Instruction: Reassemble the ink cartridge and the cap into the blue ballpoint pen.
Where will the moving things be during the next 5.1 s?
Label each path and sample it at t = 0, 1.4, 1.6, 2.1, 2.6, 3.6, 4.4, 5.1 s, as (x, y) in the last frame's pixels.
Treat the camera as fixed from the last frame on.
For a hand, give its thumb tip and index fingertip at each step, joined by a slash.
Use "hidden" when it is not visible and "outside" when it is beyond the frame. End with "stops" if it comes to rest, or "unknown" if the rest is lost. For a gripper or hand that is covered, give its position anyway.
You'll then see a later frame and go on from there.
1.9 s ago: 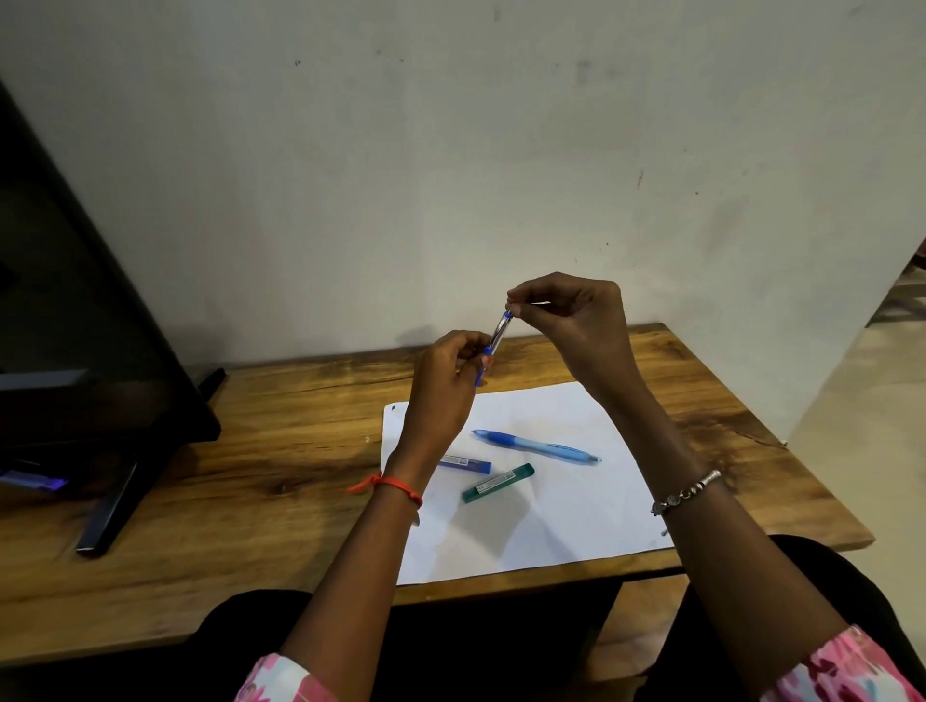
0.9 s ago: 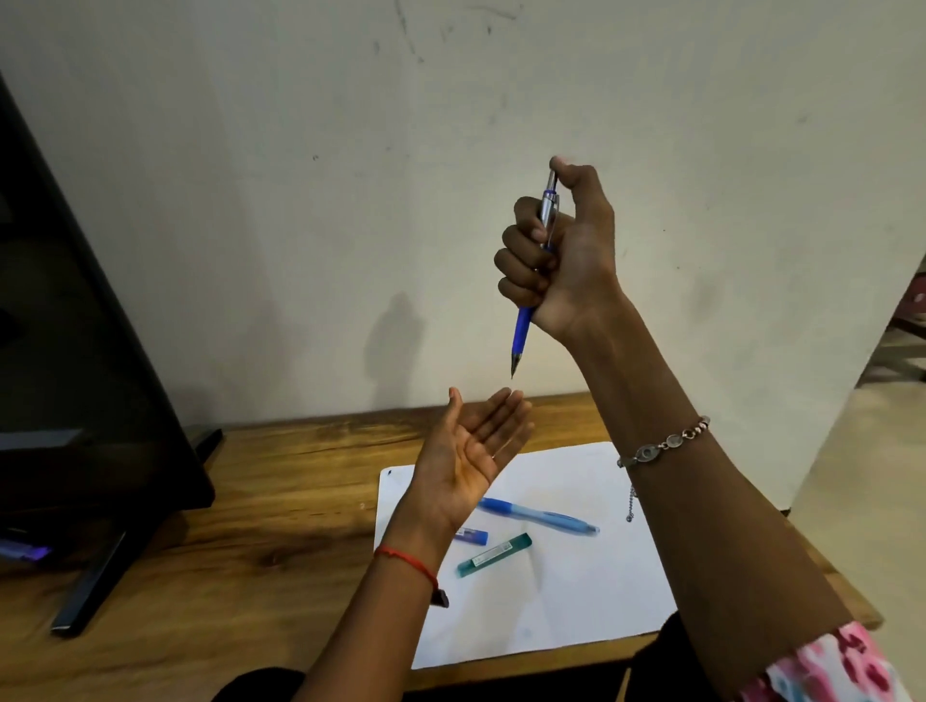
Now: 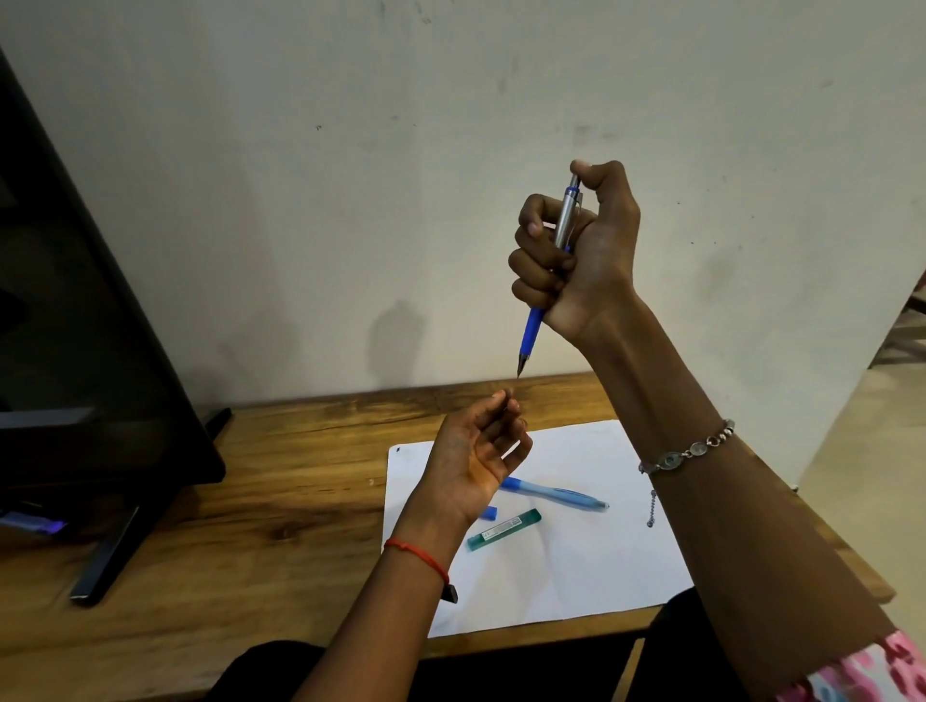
blue and silver mechanical pencil: (550, 275) (563, 279) (566, 277) (573, 276) (577, 280) (515, 370) (509, 442) (508, 453)
left hand: (512, 398)/(522, 398) (523, 400)/(533, 398) (525, 401)/(535, 400) (527, 399)/(542, 398) (524, 399)/(549, 395) (434, 388)/(467, 391) (414, 424)/(430, 428) (419, 425)/(434, 430)
right hand: (571, 167)/(543, 236) (582, 173)/(551, 237) (589, 171)/(555, 235) (599, 175)/(564, 232) (610, 184)/(574, 239) (539, 350)/(523, 357) (533, 440)/(531, 434) (526, 457)/(528, 445)

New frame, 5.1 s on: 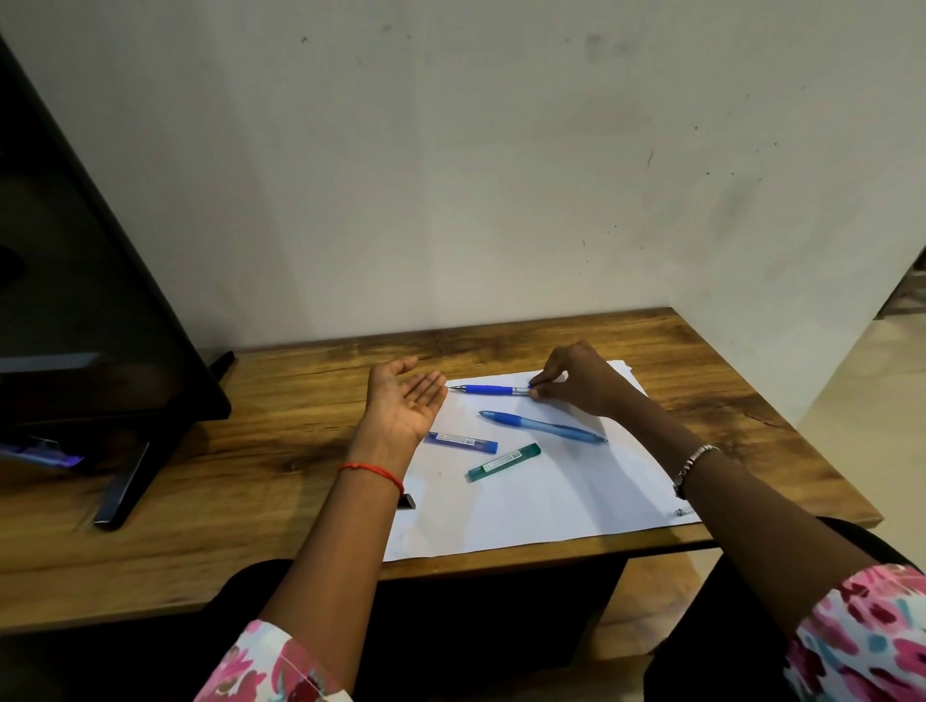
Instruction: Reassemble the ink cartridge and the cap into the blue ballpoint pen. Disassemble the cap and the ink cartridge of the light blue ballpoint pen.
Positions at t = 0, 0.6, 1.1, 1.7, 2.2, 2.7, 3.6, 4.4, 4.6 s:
light blue mechanical pencil: (543, 426) (543, 426) (543, 426) (544, 422) (515, 327) (503, 338) (509, 331) stops
small light blue pencil cap: (602, 440) (602, 440) (602, 440) (602, 429) (537, 276) (514, 272) (527, 281) (531, 286) (533, 288)
left hand: (420, 363)/(436, 369) (424, 364)/(439, 367) (440, 370)/(451, 367) (482, 379)/(480, 366) (500, 343)/(501, 335) (505, 333)/(503, 319) (510, 335)/(519, 325) stops
right hand: (527, 396)/(529, 385) (524, 391)/(525, 376) (524, 396)/(522, 383) (551, 423)/(549, 417) (511, 306)/(507, 311) (517, 280)/(503, 280) (526, 269)/(521, 278) (533, 271)/(526, 290) (536, 270)/(527, 292)

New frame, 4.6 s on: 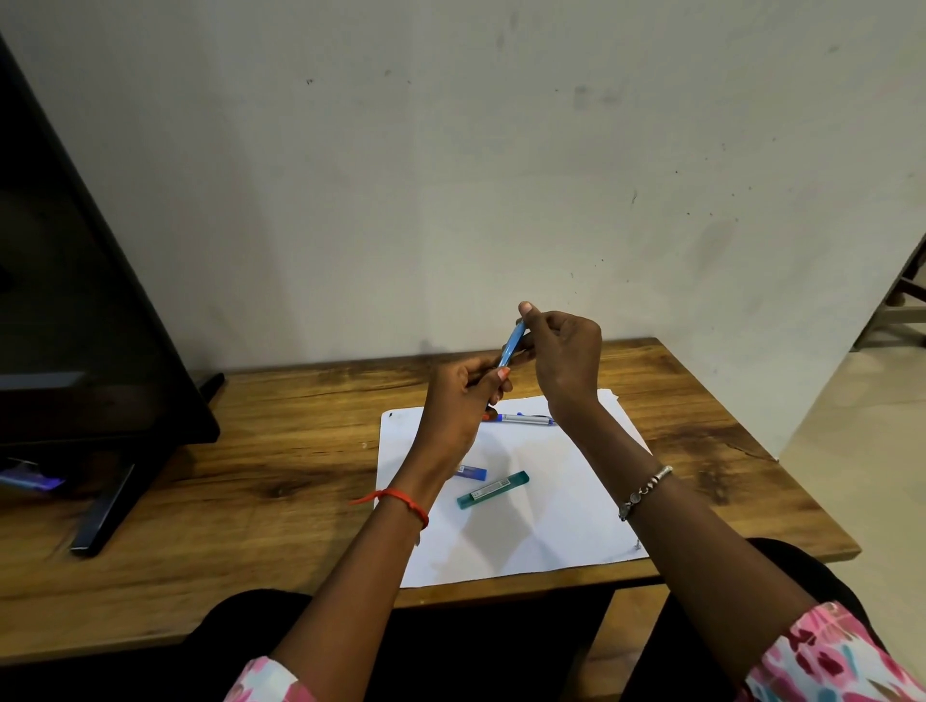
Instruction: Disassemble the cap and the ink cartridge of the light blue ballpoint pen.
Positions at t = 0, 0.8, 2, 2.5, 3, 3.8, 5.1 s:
light blue mechanical pencil: (501, 366) (505, 367) (501, 382) (500, 388) (495, 390) (491, 414) (488, 446)
small light blue pencil cap: (522, 320) (527, 326) (526, 343) (525, 349) (537, 392) (555, 458) (555, 458)
left hand: (501, 366)/(511, 359) (503, 363)/(517, 367) (503, 379)/(518, 389) (505, 382)/(518, 396) (496, 386)/(509, 400) (497, 412)/(496, 402) (463, 424)/(472, 408)
right hand: (526, 302)/(517, 323) (535, 305)/(525, 327) (554, 327)/(546, 337) (522, 341)/(519, 348) (541, 354)/(540, 360) (567, 444)/(567, 441) (524, 445)/(519, 436)

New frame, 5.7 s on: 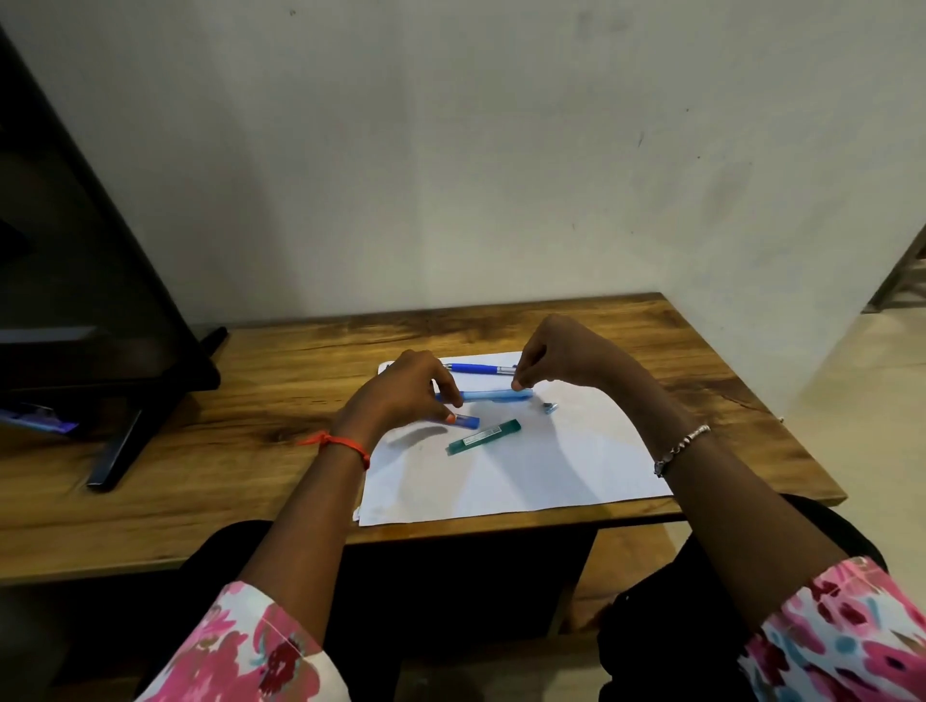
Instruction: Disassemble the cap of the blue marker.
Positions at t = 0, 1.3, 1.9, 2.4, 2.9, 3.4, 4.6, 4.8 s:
blue lead case: (453, 420) (462, 338) (451, 343) (460, 344) (463, 350) (462, 344) stops
blue lead case cap: (473, 423) (533, 338) (510, 363) (518, 359) hidden hidden hidden hidden
left hand: (457, 419)/(460, 403) (476, 336)/(480, 327) (466, 338)/(471, 330) (465, 341)/(472, 333) (472, 349)/(474, 336) (470, 341)/(472, 328) (473, 331)/(476, 317) (474, 330)/(476, 316)
right hand: (515, 383)/(513, 376) (518, 322)/(509, 324) (492, 359)/(478, 356) (496, 351)/(481, 349) (506, 336)/(499, 340) (509, 320)/(495, 320) (499, 308)/(504, 293) (505, 300)/(509, 285)

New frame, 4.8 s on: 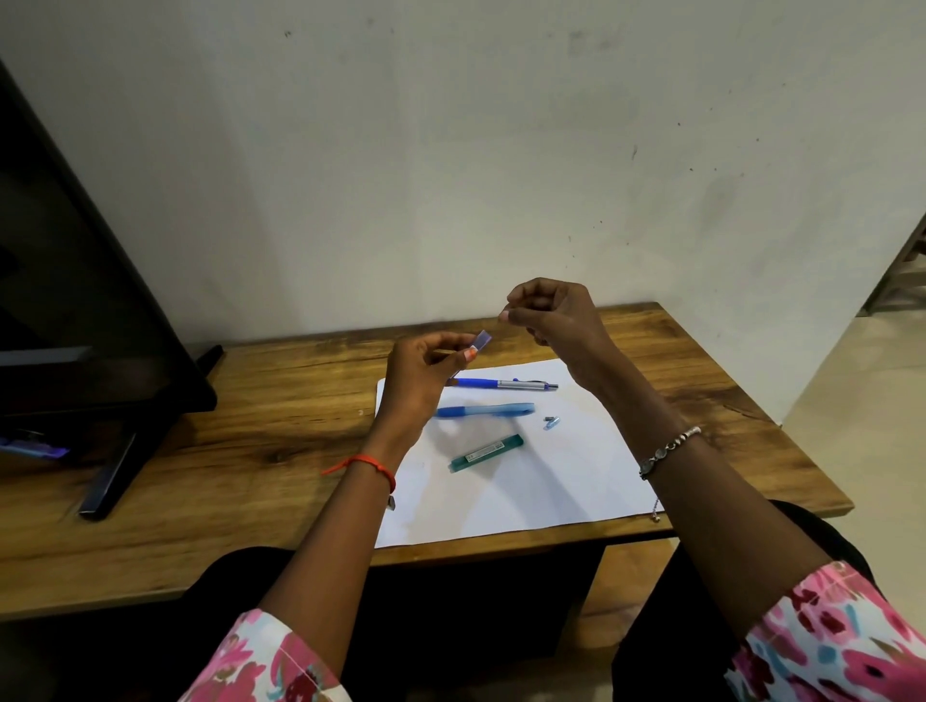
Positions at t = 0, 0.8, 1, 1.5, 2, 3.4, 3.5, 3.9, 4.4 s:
blue lead case cap: hidden hidden hidden (501, 323) (501, 330) (489, 337) stops
right hand: (504, 314)/(508, 299) (501, 307)/(509, 283) (512, 310)/(509, 292) (507, 329)/(501, 316) (503, 329)/(487, 315) (495, 337)/(489, 325) stops

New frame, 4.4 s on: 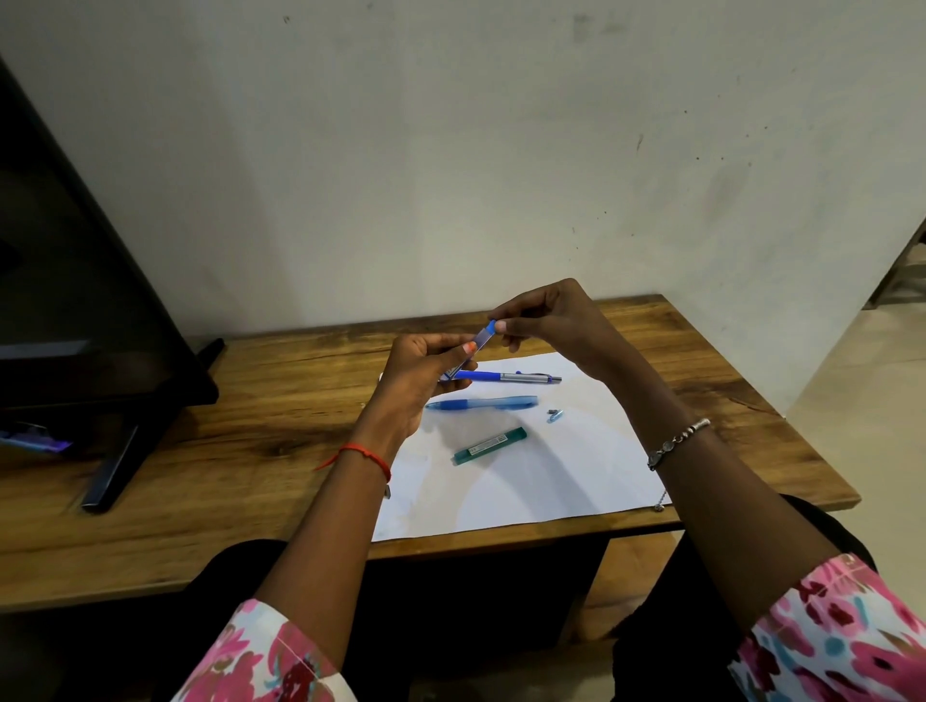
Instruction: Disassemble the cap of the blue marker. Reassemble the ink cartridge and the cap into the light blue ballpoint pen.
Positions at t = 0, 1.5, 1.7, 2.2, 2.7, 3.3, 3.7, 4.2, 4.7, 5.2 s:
light blue mechanical pencil: (482, 402) (482, 402) (482, 402) (482, 402) (482, 402) (489, 396) (479, 324) stops
blue lead case: (469, 352) (467, 360) (471, 364) (449, 427) (456, 420) stops
blue lead case cap: (492, 327) (486, 337) (486, 340) (475, 412) (482, 417) stops
thin pencil lead: hidden hidden hidden hidden hidden (527, 301) (534, 215) (504, 233) (502, 239) (498, 245)
left hand: (471, 345)/(472, 340) (474, 350)/(476, 343) (475, 351)/(477, 344) (462, 350)/(465, 343) (474, 359)/(478, 349) (489, 387)/(489, 386) (477, 317)/(477, 314) stops
right hand: (499, 326)/(490, 315) (494, 338)/(483, 327) (494, 343)/(486, 333) (482, 401)/(479, 398) (489, 337)/(487, 341) (526, 305)/(521, 307) (538, 215)/(533, 209) (504, 231)/(501, 222) (502, 237)/(499, 230) (497, 247)/(495, 219)

